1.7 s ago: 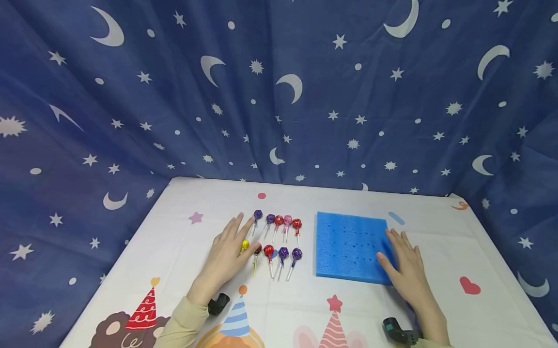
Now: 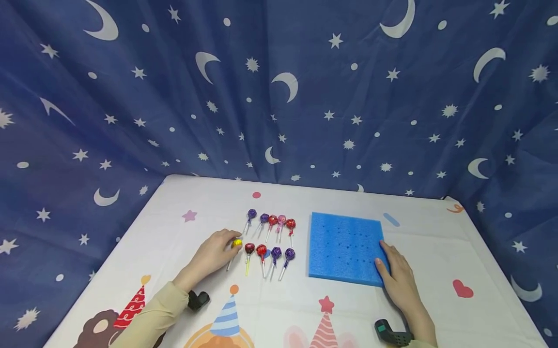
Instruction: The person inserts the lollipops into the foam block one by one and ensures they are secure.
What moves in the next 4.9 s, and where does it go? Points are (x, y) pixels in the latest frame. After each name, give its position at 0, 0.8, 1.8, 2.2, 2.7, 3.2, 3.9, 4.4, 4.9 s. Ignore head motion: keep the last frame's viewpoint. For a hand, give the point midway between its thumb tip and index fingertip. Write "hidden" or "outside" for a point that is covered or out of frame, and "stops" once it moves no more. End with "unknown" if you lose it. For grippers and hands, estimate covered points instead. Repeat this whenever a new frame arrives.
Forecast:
yellow and red lollipop: (237, 244) (235, 245) (252, 235) (272, 231) (298, 229) (322, 225) (348, 219) (365, 217) (371, 219)
left hand: (240, 241) (235, 245) (254, 236) (272, 233) (299, 229) (323, 224) (350, 219) (367, 218) (372, 219)

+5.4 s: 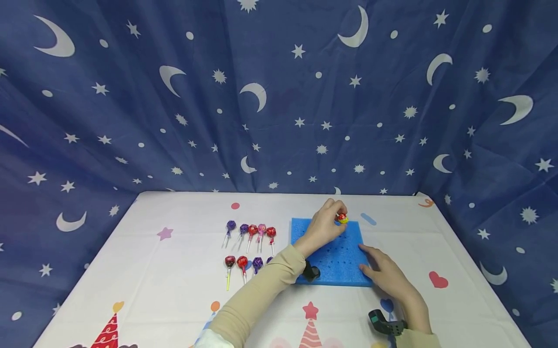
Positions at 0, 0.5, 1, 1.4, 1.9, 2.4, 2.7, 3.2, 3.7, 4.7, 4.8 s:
left hand: (345, 220) (342, 221) (341, 222) (340, 226) (340, 226) (329, 230) (318, 236) (298, 246) (265, 250) (234, 254) (234, 255)

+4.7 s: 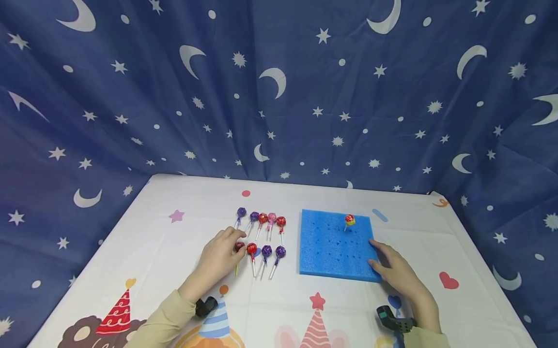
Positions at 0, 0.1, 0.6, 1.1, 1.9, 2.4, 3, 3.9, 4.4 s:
dark red lollipop with yellow stick: (240, 247) (240, 247) (240, 247) (240, 247) (239, 247) (250, 240) (272, 231) (315, 218) (324, 211)
left hand: (244, 242) (244, 243) (245, 246) (245, 248) (244, 247) (254, 240) (276, 231) (318, 219) (327, 212)

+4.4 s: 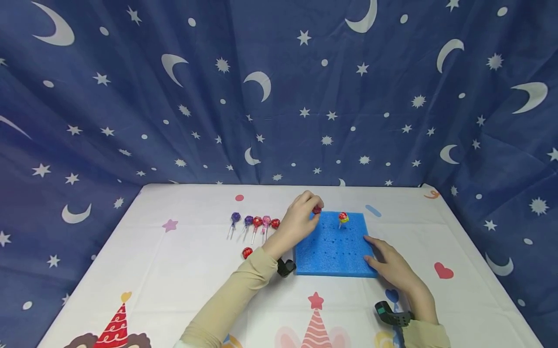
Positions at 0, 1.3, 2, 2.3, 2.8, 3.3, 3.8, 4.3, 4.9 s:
dark red lollipop with yellow stick: (316, 211) (325, 213) (326, 217) stops
left hand: (319, 211) (328, 215) (329, 218) (330, 218) (329, 217) (323, 219) (311, 227) (285, 237) (260, 242)

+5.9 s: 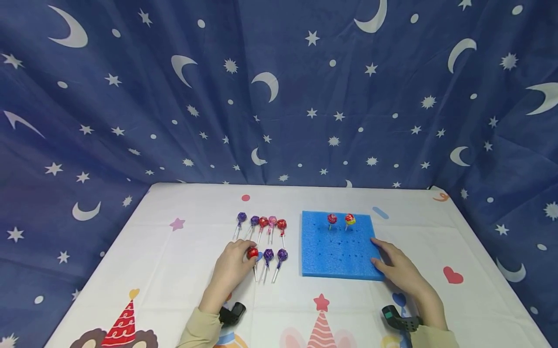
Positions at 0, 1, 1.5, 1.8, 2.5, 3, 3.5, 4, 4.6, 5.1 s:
bright red lollipop: (253, 253) (249, 250) (258, 246) (264, 241) (286, 225) (299, 218) (306, 212) (312, 209) stops
left hand: (255, 252) (252, 248) (261, 245) (268, 239) (288, 226) (301, 218) (308, 213) (315, 210) stops

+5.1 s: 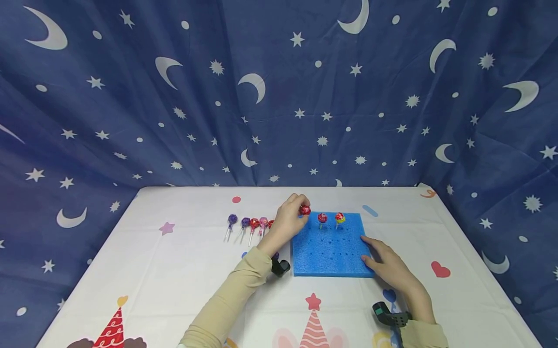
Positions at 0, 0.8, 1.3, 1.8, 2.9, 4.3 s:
left hand: (307, 211) (308, 214) (307, 214) (299, 220) (274, 246) (263, 255)

